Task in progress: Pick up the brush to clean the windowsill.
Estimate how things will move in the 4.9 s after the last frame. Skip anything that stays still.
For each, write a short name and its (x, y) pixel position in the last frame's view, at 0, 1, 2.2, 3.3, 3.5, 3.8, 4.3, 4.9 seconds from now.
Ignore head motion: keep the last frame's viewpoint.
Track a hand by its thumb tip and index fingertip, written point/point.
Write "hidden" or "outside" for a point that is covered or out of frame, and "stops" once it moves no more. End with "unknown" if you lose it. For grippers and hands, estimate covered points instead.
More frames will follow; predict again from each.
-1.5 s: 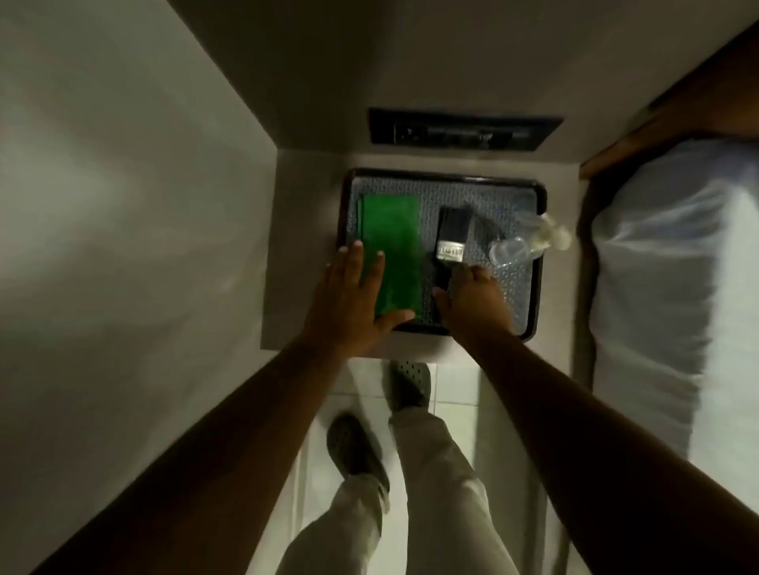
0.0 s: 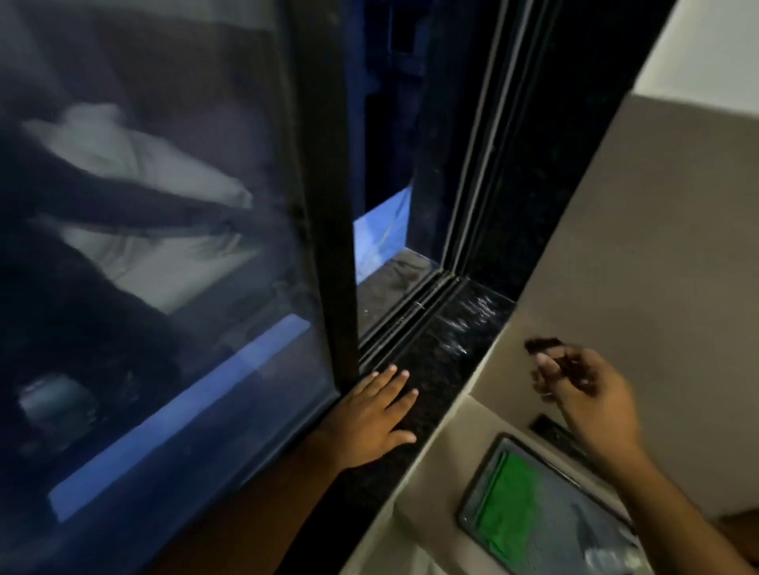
black paintbrush with metal band: (562, 360) (445, 262) (435, 254) (452, 254) (439, 274) (440, 255) (408, 296) (407, 304)
left hand: (412, 441)/(409, 397) (420, 426)/(416, 381) stops
right hand: (547, 358)/(546, 358) (438, 267)/(448, 268) (431, 260)/(441, 262) (446, 262)/(452, 262) (430, 277)/(437, 283) (434, 261)/(437, 265) (402, 289)/(404, 299) (400, 293)/(403, 306)

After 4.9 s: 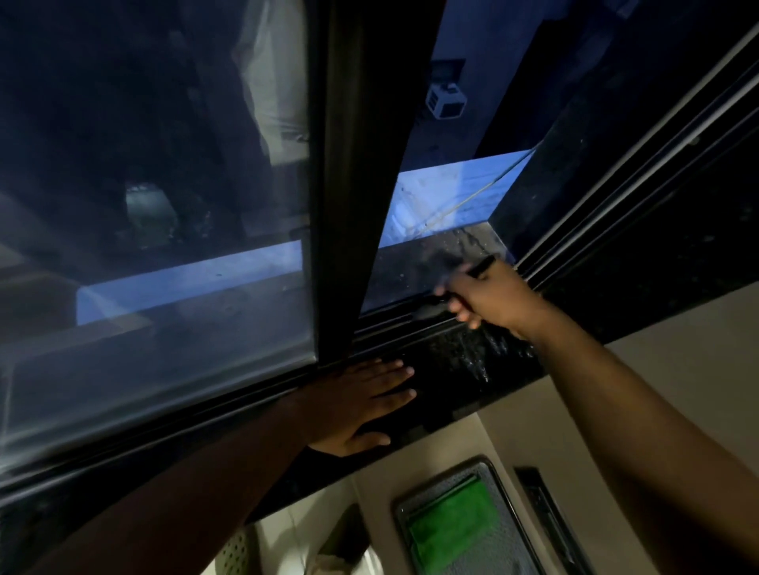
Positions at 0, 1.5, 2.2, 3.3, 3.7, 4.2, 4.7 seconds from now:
black paintbrush with metal band: (447, 296) (523, 265) (433, 293) (476, 310) (468, 350) (361, 433) (280, 436)
left hand: (389, 431)/(409, 385) (390, 431)/(410, 384) (389, 431)/(409, 385) (390, 432)/(411, 385) (396, 390)/(401, 387) (364, 416)/(369, 419) (256, 427)/(277, 413)
right hand: (446, 280)/(441, 297) (519, 255)/(519, 267) (428, 279)/(425, 292) (489, 294)/(478, 303) (466, 368)/(463, 351) (393, 456)/(389, 446) (281, 445)/(279, 459)

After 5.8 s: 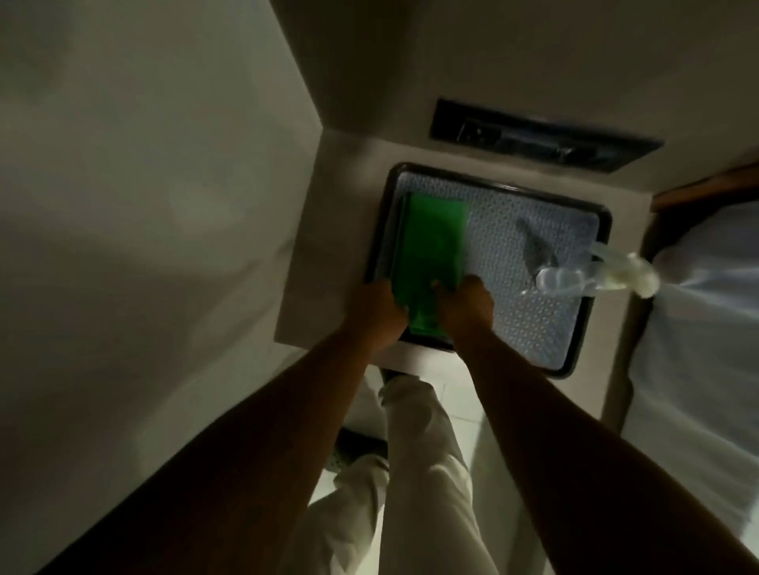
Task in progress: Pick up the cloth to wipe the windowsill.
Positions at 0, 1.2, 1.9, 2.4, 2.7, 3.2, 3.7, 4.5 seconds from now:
folded green cloth: (429, 263) hidden outside outside outside outside outside outside

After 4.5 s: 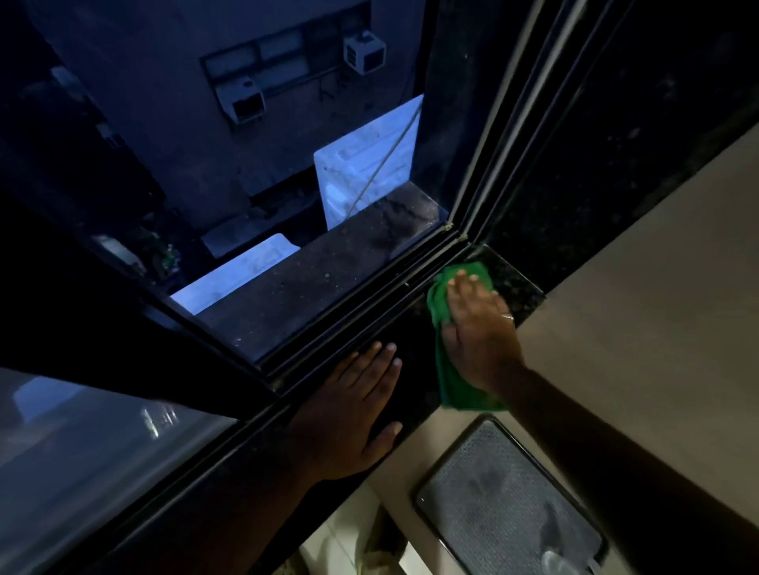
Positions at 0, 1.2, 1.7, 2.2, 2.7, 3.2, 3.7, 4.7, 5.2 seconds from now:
folded green cloth: (466, 337) (460, 348) (451, 352) (459, 341) (451, 355) (442, 364) (445, 352) (430, 381) (368, 415)
left hand: (395, 421)/(393, 359) (396, 421)/(392, 361) (395, 422)/(388, 361) (384, 429)/(382, 367) (353, 456)/(354, 391) (339, 466)/(339, 400) (336, 467)/(338, 402) (426, 405)/(415, 351) (404, 443)/(398, 392)
right hand: (448, 328)/(455, 287) (448, 350)/(446, 303) (429, 339)/(440, 304) (432, 310)/(468, 293) (423, 326)/(457, 305) (418, 344)/(441, 315) (424, 343)/(437, 309) (476, 315)/(488, 283) (455, 316)/(466, 284)

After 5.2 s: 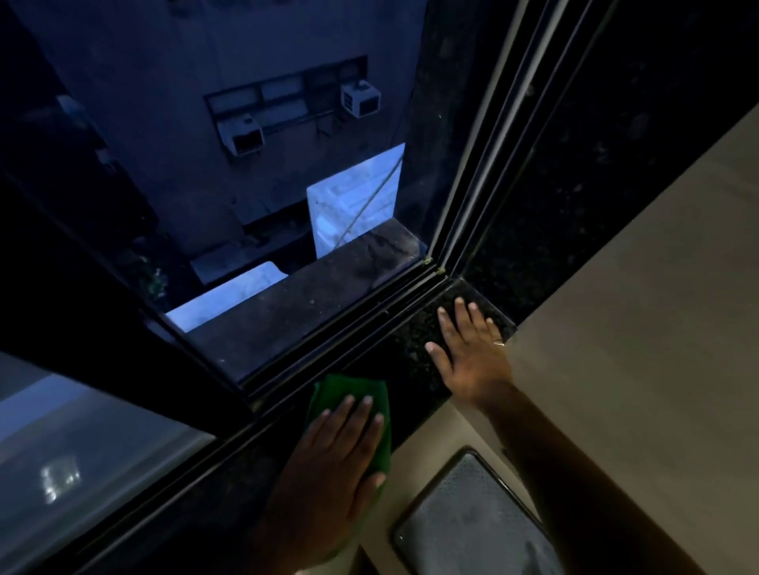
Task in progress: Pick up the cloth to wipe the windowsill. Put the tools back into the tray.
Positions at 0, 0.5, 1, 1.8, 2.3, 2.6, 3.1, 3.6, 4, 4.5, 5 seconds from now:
folded green cloth: (346, 439) (371, 419) (296, 496) (380, 418) (435, 552) outside (452, 513) (464, 528) stops
left hand: (380, 468)/(377, 417) (393, 420)/(402, 375) (321, 501)/(334, 443) (366, 439)/(350, 436) (457, 571)/outside (503, 572)/outside (466, 519)/(462, 502) (423, 568)/(409, 532) (216, 552)/(210, 546) outside outside/(451, 568)
right hand: (433, 344)/(445, 314) (434, 340)/(446, 309) (435, 339)/(448, 308) (393, 425)/(404, 438) outside/(474, 559) outside (470, 528)/(476, 518) (467, 555)/(478, 561) (346, 574)/outside outside outside

